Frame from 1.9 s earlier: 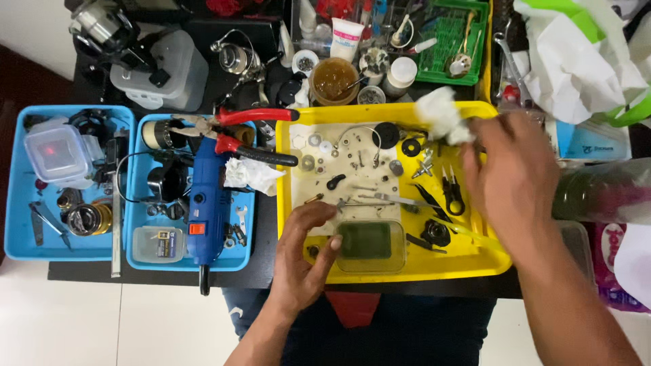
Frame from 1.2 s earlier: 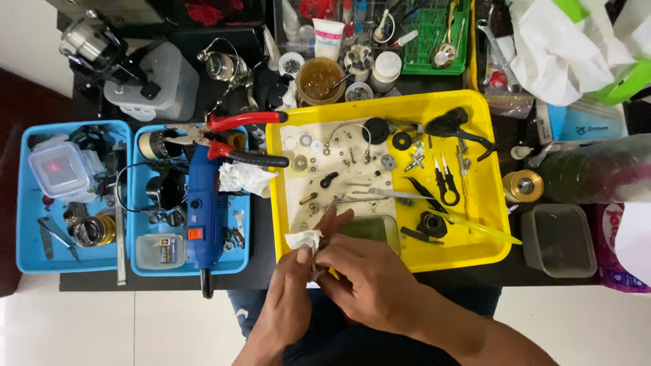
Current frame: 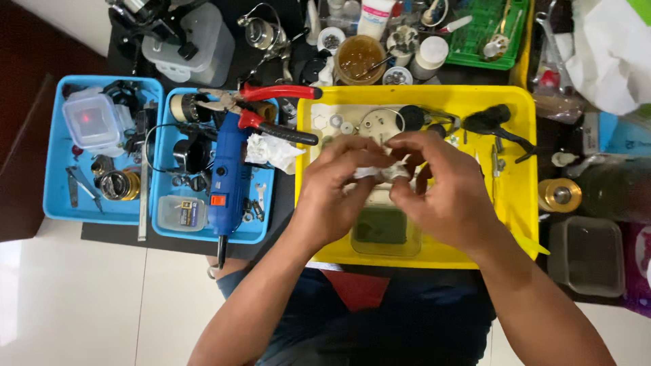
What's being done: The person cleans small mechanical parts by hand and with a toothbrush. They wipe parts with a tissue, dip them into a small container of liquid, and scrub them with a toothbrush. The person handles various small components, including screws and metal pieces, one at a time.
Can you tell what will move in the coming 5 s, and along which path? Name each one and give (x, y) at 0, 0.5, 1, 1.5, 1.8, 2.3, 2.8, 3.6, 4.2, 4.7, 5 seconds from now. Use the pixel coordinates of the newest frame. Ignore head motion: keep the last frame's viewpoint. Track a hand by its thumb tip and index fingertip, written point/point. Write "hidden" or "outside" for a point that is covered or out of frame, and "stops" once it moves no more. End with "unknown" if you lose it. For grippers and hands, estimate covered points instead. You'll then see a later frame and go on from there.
crumpled white tissue: (384, 173) (369, 156) (391, 155) (386, 168) (357, 204) (384, 151) (392, 115) (491, 161) (496, 168) (496, 168) (506, 171)
small metal part: hidden hidden hidden hidden hidden (339, 143) (354, 115) hidden hidden hidden hidden
left hand: (377, 169)/(387, 163) (353, 163)/(378, 106) (371, 183)/(365, 129) (352, 183)/(349, 157) (336, 192)/(334, 177) (351, 147)/(347, 140) (357, 119)/(349, 117) (266, 159)/(285, 137) (308, 151)/(326, 146) (332, 156)/(339, 152) (335, 159)/(341, 155)
right hand: (397, 176)/(392, 144) (385, 168)/(374, 158) (411, 166)/(417, 151) (374, 177)/(374, 165) (337, 194)/(343, 206) (367, 160)/(361, 137) (374, 119)/(377, 89) (515, 165)/(507, 150) (546, 170)/(516, 150) (555, 165)/(539, 141) (574, 153)/(566, 138)

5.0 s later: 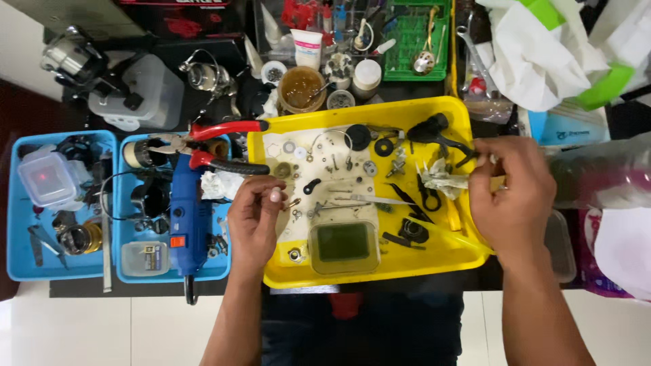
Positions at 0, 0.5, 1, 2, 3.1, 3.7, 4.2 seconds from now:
small clear container of green liquid: (345, 247) (345, 247) (345, 247) (351, 247) (366, 240) (361, 244) (361, 245)
left hand: (273, 191)/(281, 186) (277, 190)/(284, 188) (281, 192)/(287, 193) (211, 200)/(250, 191) (315, 225)/(291, 162) (312, 224)/(295, 168) (313, 235)/(303, 175)
right hand: (488, 158)/(479, 146) (424, 231)/(422, 211) (401, 214)/(398, 205) (353, 229)/(345, 216) (369, 221)/(359, 210) (366, 229)/(354, 213) (365, 225)/(356, 215)

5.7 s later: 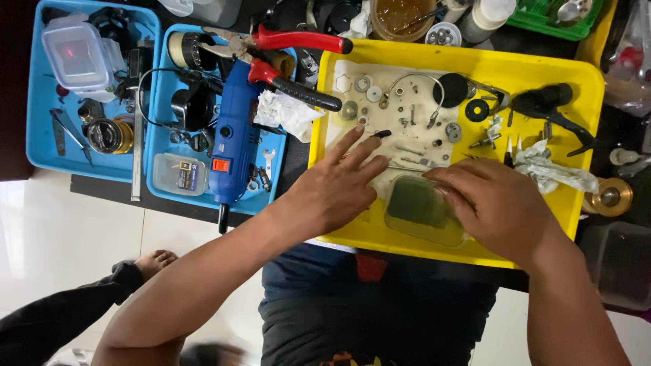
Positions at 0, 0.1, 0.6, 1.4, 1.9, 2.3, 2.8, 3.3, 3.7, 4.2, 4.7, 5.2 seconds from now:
small clear container of green liquid: (424, 210) (424, 210) (398, 216) stops
left hand: (369, 190)/(365, 195) (368, 191)/(363, 195) (371, 213)/(363, 208) (471, 203)/(455, 207) (406, 207)/(385, 202) (396, 205)/(377, 200) (390, 170)/(389, 164) (376, 122)/(374, 121) (386, 200)/(349, 207) (383, 165)/(370, 177) (388, 223)/(372, 220) (328, 140)/(338, 143)
right hand: (442, 194)/(429, 176) (442, 192)/(429, 178) (405, 201)/(397, 184) (474, 215)/(478, 215) (476, 203)/(477, 197) (463, 199)/(468, 185) (402, 188)/(406, 174) (443, 124)/(434, 115) (422, 212)/(421, 194) (410, 193)/(407, 182) (397, 220)/(402, 212) (395, 126)/(392, 112)

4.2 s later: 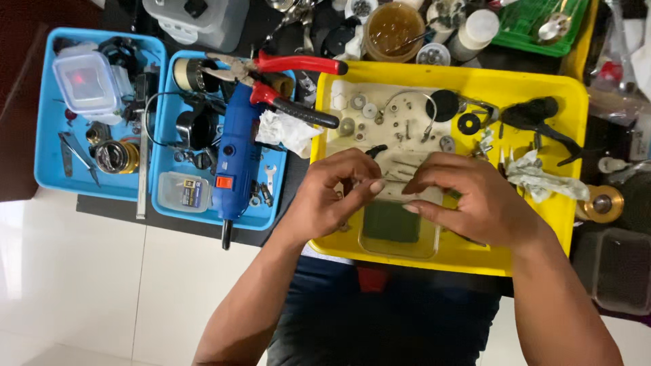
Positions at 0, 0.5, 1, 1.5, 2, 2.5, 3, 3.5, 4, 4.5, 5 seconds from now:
small metal bearing: (360, 136) (360, 136) (360, 136) (360, 136) (360, 136) (360, 136) (360, 134) (359, 132) (374, 152) (392, 176) (399, 212)
left hand: (380, 182)/(369, 194) (388, 239)/(371, 236) (327, 160)/(337, 162) (316, 159)/(327, 155) (319, 159)/(331, 156) (331, 155)/(334, 139) (370, 181)/(372, 158) (321, 155)/(340, 147) (344, 160)/(352, 148) (360, 171)/(360, 160) (397, 223)/(395, 220)
right hand: (408, 208)/(404, 198) (397, 235)/(401, 226) (391, 143)/(388, 130) (371, 127)/(369, 122) (369, 127)/(372, 119) (376, 129)/(375, 132) (364, 132)/(368, 132) (370, 138)/(370, 133) (366, 137)/(368, 136) (406, 183)/(404, 177) (413, 221)/(408, 214)

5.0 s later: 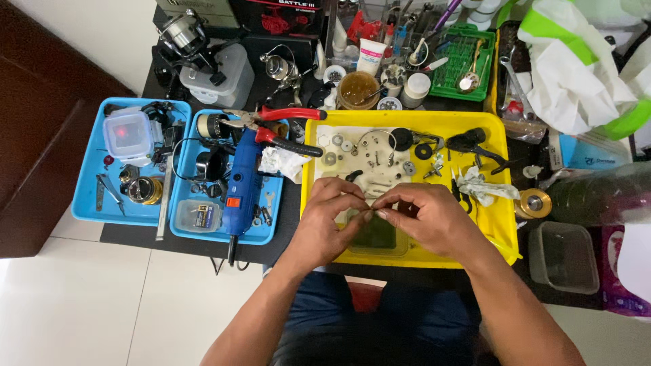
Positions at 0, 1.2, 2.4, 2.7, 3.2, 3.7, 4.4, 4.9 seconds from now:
small metal bearing: (371, 209) (370, 204) (369, 217) (368, 220) (377, 225) (374, 223) (371, 216) (371, 216)
left hand: (369, 213)/(367, 210) (365, 208)/(364, 204) (353, 220)/(347, 211) (362, 232)/(357, 213) (376, 229)/(374, 225) (376, 225)/(373, 219) (371, 221)/(362, 212) (368, 218)/(362, 214)
right hand: (381, 212)/(377, 207) (383, 203)/(377, 202) (369, 227)/(367, 225) (376, 227)/(377, 224) (379, 227)/(381, 225) (373, 221)/(373, 228) (372, 217)/(372, 220) (371, 215)/(371, 215)

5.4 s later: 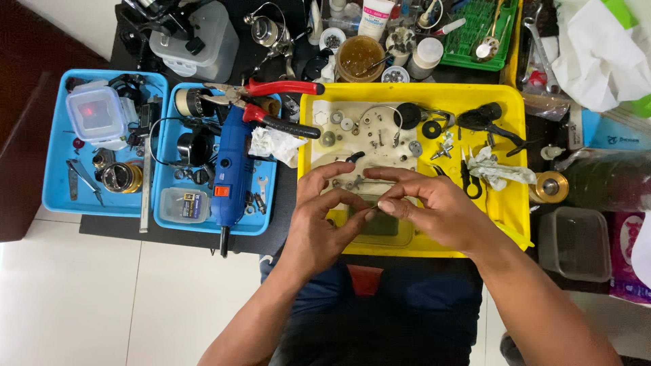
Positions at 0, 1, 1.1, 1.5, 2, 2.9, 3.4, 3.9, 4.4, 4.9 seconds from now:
left hand: (369, 213)/(364, 209) (332, 195)/(333, 189) (330, 194)/(330, 188) (323, 196)/(323, 191) (320, 194)/(319, 190) (323, 193)/(324, 188) (337, 199)/(337, 194) (381, 230)/(371, 203) (382, 224)/(377, 208) (378, 220)/(372, 208)
right hand: (379, 207)/(375, 212) (377, 208)/(380, 205) (370, 209)/(377, 209) (365, 208)/(371, 212) (369, 206)/(372, 211) (369, 213)/(378, 218) (389, 212)/(391, 217) (382, 222)/(384, 224) (385, 218)/(376, 221) (386, 215)/(378, 216)

